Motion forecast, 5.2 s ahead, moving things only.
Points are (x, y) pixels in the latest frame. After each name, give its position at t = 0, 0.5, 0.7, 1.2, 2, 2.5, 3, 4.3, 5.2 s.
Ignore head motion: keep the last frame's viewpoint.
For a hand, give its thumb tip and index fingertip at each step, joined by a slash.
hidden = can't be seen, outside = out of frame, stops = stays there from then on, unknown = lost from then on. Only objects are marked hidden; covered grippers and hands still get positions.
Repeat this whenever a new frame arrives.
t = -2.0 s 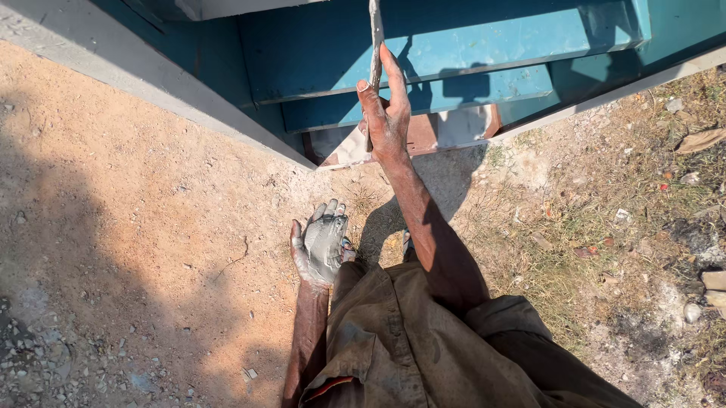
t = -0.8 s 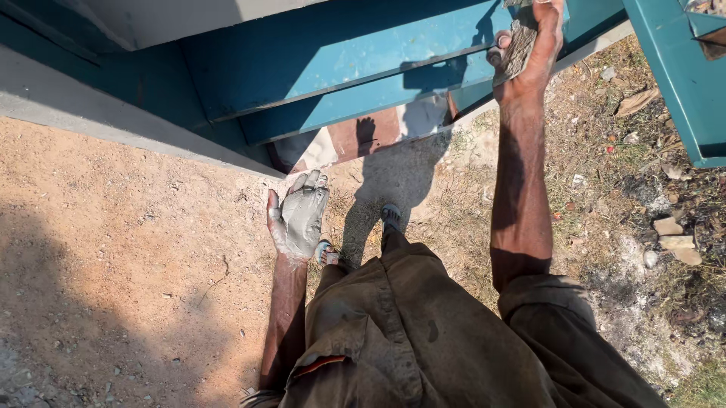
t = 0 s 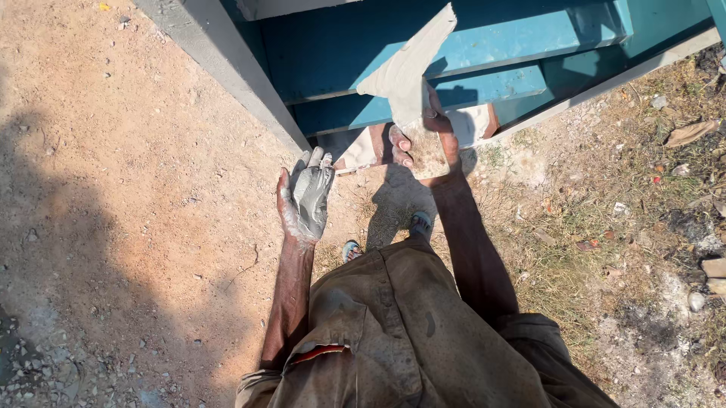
putty-covered T-shaped scraper: (408, 96) (413, 202) (455, 195) (516, 211) (460, 220) (370, 226) (358, 231) (566, 143) (541, 50)
teal cabinet door with diamond cutout: (719, 14) (719, 14) (719, 14) (719, 14) outside outside outside hidden outside
left hand: (281, 171)/(313, 155) (340, 137)/(391, 122) (383, 127)/(424, 130) (456, 120)/(482, 124) (405, 240)/(443, 234) (344, 218)/(380, 207) (332, 199)/(368, 193) (429, 71)/(472, 76) (420, 96)/(451, 95)
right hand: (424, 114)/(398, 102) (416, 233)/(427, 193) (467, 213)/(465, 182) (549, 218)/(514, 210) outside/(703, 172) (442, 67)/(476, 4) (414, 42)/outside (575, 166)/(555, 140) (525, 64)/(571, 33)

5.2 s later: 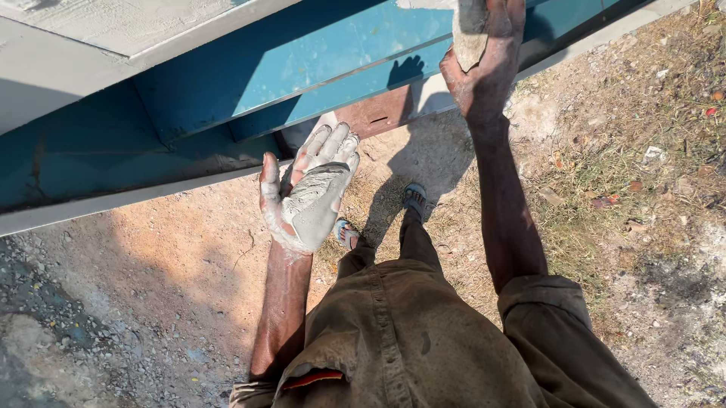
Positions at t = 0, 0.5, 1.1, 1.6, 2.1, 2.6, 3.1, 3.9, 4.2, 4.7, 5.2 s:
putty-covered T-shaped scraper: (468, 20) (405, 180) (504, 35) (425, 114) (426, 175) (614, 116) outside (470, 84) (428, 133) outside outside
teal cabinet door with diamond cutout: (136, 17) (136, 17) (136, 17) (136, 17) (136, 17) outside outside outside outside outside outside
left hand: (261, 153)/(325, 126) (308, 109)/(367, 79) (131, 68)/(217, 10) (232, 83)/(303, 53) (335, 107)/(385, 94) (229, 97)/(289, 31) (178, 40)/outside (301, 56)/(375, 11) (251, 78)/(325, 24) (194, 22)/outside (208, 26)/outside
right hand: (456, 38)/outside (406, 217)/(414, 169) outside/(517, 0) (401, 159)/(434, 101) (407, 231)/(424, 180) (633, 175)/(585, 134) outside (430, 154)/(482, 86) (436, 174)/(450, 119) outside (438, 62)/outside

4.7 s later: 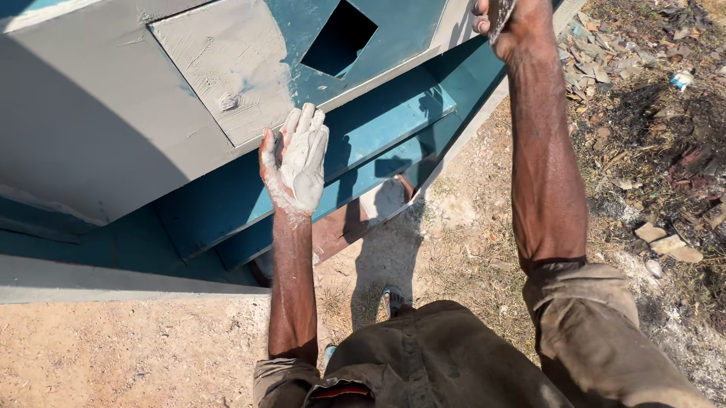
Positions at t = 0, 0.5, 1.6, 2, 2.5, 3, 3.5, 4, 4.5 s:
putty-covered T-shaped scraper: (499, 14) (419, 73) (477, 7) (412, 95) (409, 257) (457, 250) (552, 293) (508, 240) (518, 181)
teal cabinet door with diamond cutout: (339, 40) (345, 39) (344, 39) (345, 36) (304, 104) (304, 104) (467, 122) (306, 136) (357, 87)
left hand: (261, 132)/(297, 107) (269, 133)/(307, 113) (261, 132)/(296, 106) (254, 121)/(298, 97) (359, 168)/(417, 170) (388, 209)/(421, 208) (475, 179)/(493, 168) (440, 153)/(458, 156) (415, 93)/(441, 103)
right hand: outside (422, 88)/(418, 56) outside (424, 117)/(410, 77) (425, 257)/(403, 244) (453, 291)/(456, 246) (539, 308)/(554, 278) (516, 270)/(509, 232) (544, 195)/(504, 183)

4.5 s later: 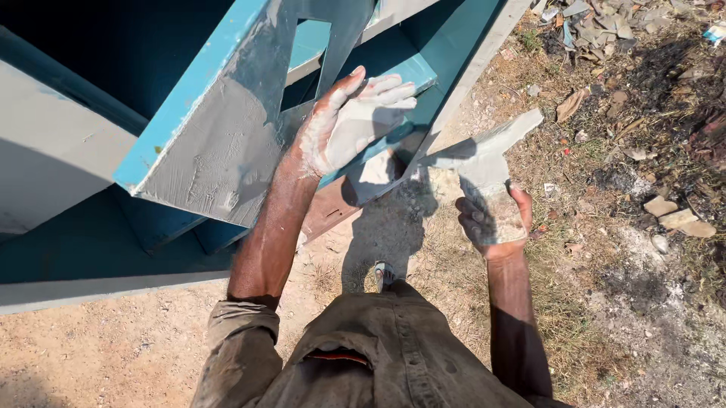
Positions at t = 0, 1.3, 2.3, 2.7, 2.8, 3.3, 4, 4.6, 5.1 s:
putty-covered T-shaped scraper: (484, 170) outside (408, 120) (415, 143) (446, 83) outside (348, 8) (395, 172) (447, 116)
teal cabinet door with diamond cutout: (304, 66) (277, 51) (286, 36) (280, 57) (260, 46) (230, 47) (244, 42) (302, 79) (284, 78)
left hand: (355, 76)/(396, 83) (275, 77)/(309, 88) (339, 68)/(372, 72) (334, 61)/(365, 79) (318, 63)/(344, 75) (264, 63)/(291, 85) (252, 60)/(287, 75) (349, 71)/(393, 73) (353, 70)/(381, 78)
right hand: (510, 186)/(471, 171) outside (411, 153)/(416, 107) (435, 165)/(416, 157) (468, 108)/(453, 110) outside outside (388, 200)/(412, 162) (469, 150)/(440, 112)

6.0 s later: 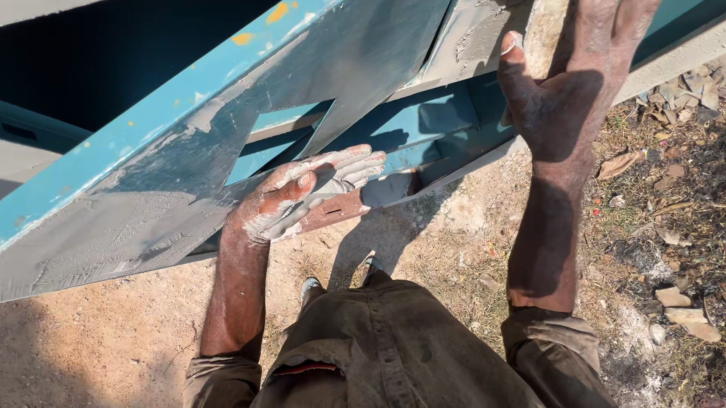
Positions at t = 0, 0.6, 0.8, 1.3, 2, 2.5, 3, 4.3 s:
putty-covered T-shaped scraper: (544, 28) (453, 90) (439, 97) (382, 177) (378, 183) (386, 134) (377, 71) (416, 22)
teal cabinet door with diamond cutout: (278, 142) (260, 151) (252, 149) (280, 141) (280, 141) (211, 126) (198, 113) (201, 119)
left hand: (307, 178)/(346, 158) (297, 185)/(323, 181) (304, 173)/(325, 173) (353, 110)/(389, 106) (350, 121)/(373, 121) (288, 146)/(307, 122) (245, 154)/(278, 140) (232, 163)/(277, 149)
right hand: (508, 56)/outside (425, 112)/(466, 84) (415, 115)/(449, 91) (385, 215)/(407, 173) (392, 200)/(383, 173) (402, 145)/(391, 142) (367, 73)/(388, 57) (395, 65)/(435, 17)

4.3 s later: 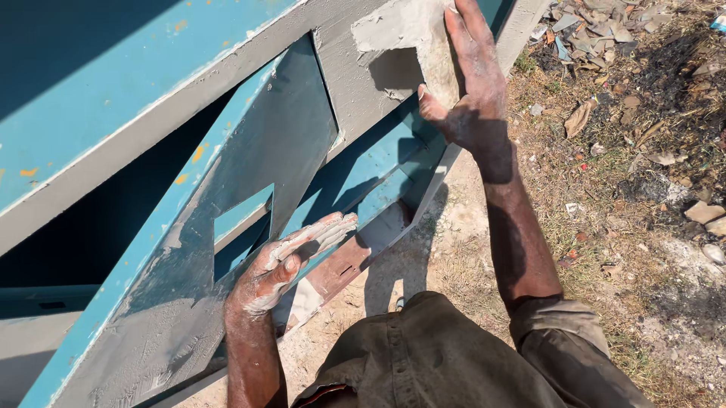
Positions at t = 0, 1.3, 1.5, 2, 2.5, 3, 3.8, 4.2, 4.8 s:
putty-covered T-shaped scraper: (429, 40) (374, 129) (405, 157) (407, 216) (441, 260) (555, 169) hidden hidden (370, 81)
teal cabinet door with diamond cutout: (243, 232) (243, 232) (256, 235) (295, 220) (295, 220) (350, 230) (262, 214) (267, 212) (249, 298)
left hand: (292, 266)/(323, 230) (315, 216)/(327, 203) (320, 177)/(337, 170) (332, 164)/(372, 139) (357, 191)/(399, 166) (379, 220)/(382, 167) (291, 256)/(314, 191) (312, 243)/(325, 187) (313, 234)/(321, 189)
right hand: (419, 91)/(451, 24) (369, 163)/(382, 125) (399, 195)/(407, 149) (421, 252)/(418, 212) (473, 266)/(448, 246) (599, 185)/(552, 172) outside (430, 5)/(396, 14) (411, 73)/(373, 85)

